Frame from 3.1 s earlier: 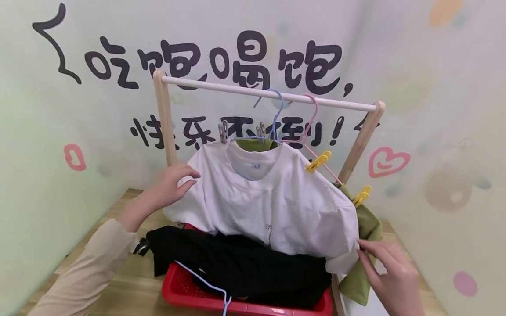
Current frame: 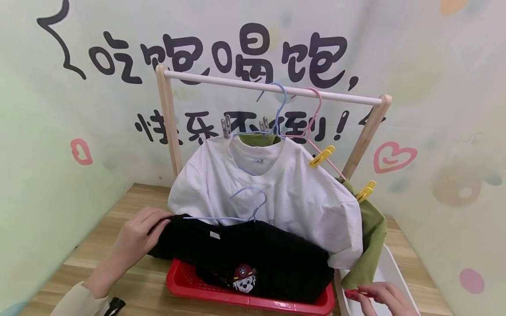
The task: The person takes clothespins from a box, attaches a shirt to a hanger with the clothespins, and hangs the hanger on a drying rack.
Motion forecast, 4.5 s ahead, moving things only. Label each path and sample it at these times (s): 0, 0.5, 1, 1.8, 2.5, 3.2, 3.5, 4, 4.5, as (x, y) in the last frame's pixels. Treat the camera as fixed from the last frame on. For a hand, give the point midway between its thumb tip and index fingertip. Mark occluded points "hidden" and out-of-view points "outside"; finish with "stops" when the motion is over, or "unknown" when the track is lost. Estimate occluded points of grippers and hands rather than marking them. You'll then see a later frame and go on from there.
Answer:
red clothespin: (355, 294) (307, 264) (260, 250) (209, 230) (178, 221) (172, 220) stops
right hand: (357, 289) (306, 263) (260, 247) (206, 229) (175, 220) (168, 217) (181, 221) (210, 229) (241, 237)

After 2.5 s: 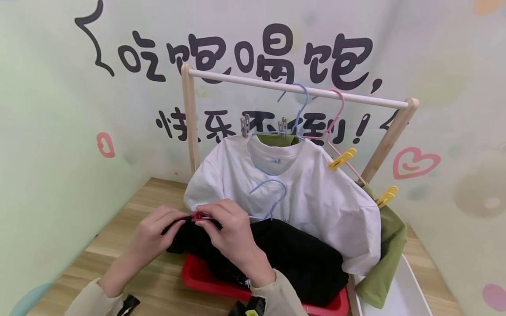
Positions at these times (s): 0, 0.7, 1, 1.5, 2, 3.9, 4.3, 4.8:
right hand: (195, 215) (189, 212) (200, 216) (229, 225) (257, 235) unknown

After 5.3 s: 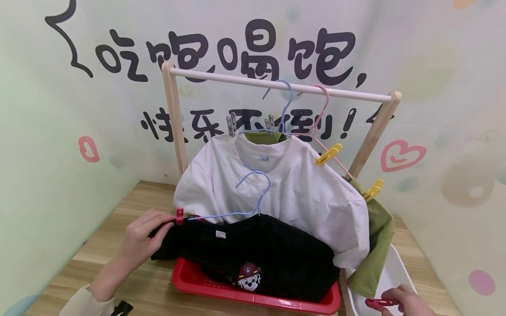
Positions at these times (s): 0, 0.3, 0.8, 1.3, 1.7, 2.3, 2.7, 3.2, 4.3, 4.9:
black T-shirt with cartoon print: (250, 255) (250, 255) (250, 254) (249, 255) (249, 255) (249, 258) (249, 260) (249, 260) (249, 252) (246, 237)
blue wire hanger: (259, 211) (258, 211) (258, 211) (258, 212) (259, 213) (258, 218) (258, 225) (257, 227) (256, 206) (264, 172)
red clothespin: (179, 216) (179, 216) (179, 217) (179, 218) (178, 218) (177, 224) (175, 230) (175, 230) (169, 208) (173, 174)
red clothespin: (379, 304) (375, 298) (356, 289) (332, 266) (316, 246) (303, 234) (295, 238) (297, 239) (301, 222) (313, 192)
left hand: (174, 222) (174, 222) (173, 223) (173, 223) (173, 224) (170, 226) (170, 226) (170, 226) (166, 209) (171, 181)
right hand: (382, 303) (375, 299) (352, 289) (337, 271) (324, 248) (308, 236) (301, 240) (303, 243) (313, 232) (328, 206)

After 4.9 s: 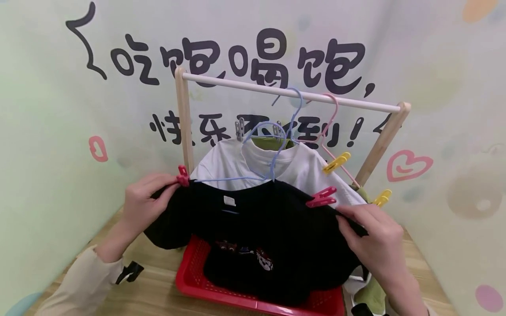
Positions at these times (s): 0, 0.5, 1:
black T-shirt with cartoon print: (253, 241) (254, 221) hidden
blue wire hanger: (272, 177) (282, 137) hidden
red clothespin: (183, 176) (193, 137) hidden
red clothespin: (321, 198) (333, 162) hidden
left hand: (180, 183) (190, 144) unknown
right hand: (335, 213) (347, 178) unknown

